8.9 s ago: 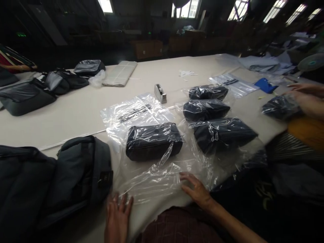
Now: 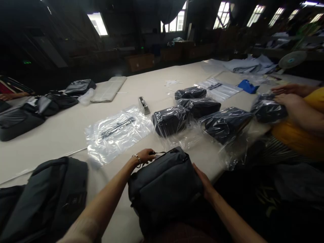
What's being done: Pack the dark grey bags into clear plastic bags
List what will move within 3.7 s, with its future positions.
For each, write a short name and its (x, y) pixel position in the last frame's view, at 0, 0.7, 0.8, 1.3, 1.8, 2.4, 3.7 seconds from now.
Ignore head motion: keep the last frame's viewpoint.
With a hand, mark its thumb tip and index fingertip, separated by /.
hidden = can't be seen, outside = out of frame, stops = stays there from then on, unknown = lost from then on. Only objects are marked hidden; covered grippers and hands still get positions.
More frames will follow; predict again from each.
dark grey zippered bag: (165, 189) (148, 172) (148, 172) (147, 174) (139, 193) (138, 193) (139, 177)
left hand: (157, 157)/(156, 156) (114, 179)/(114, 175) (108, 182)/(105, 180) (121, 170)/(115, 165) (129, 180)/(130, 173) (118, 187)/(120, 181) (113, 151)/(115, 152)

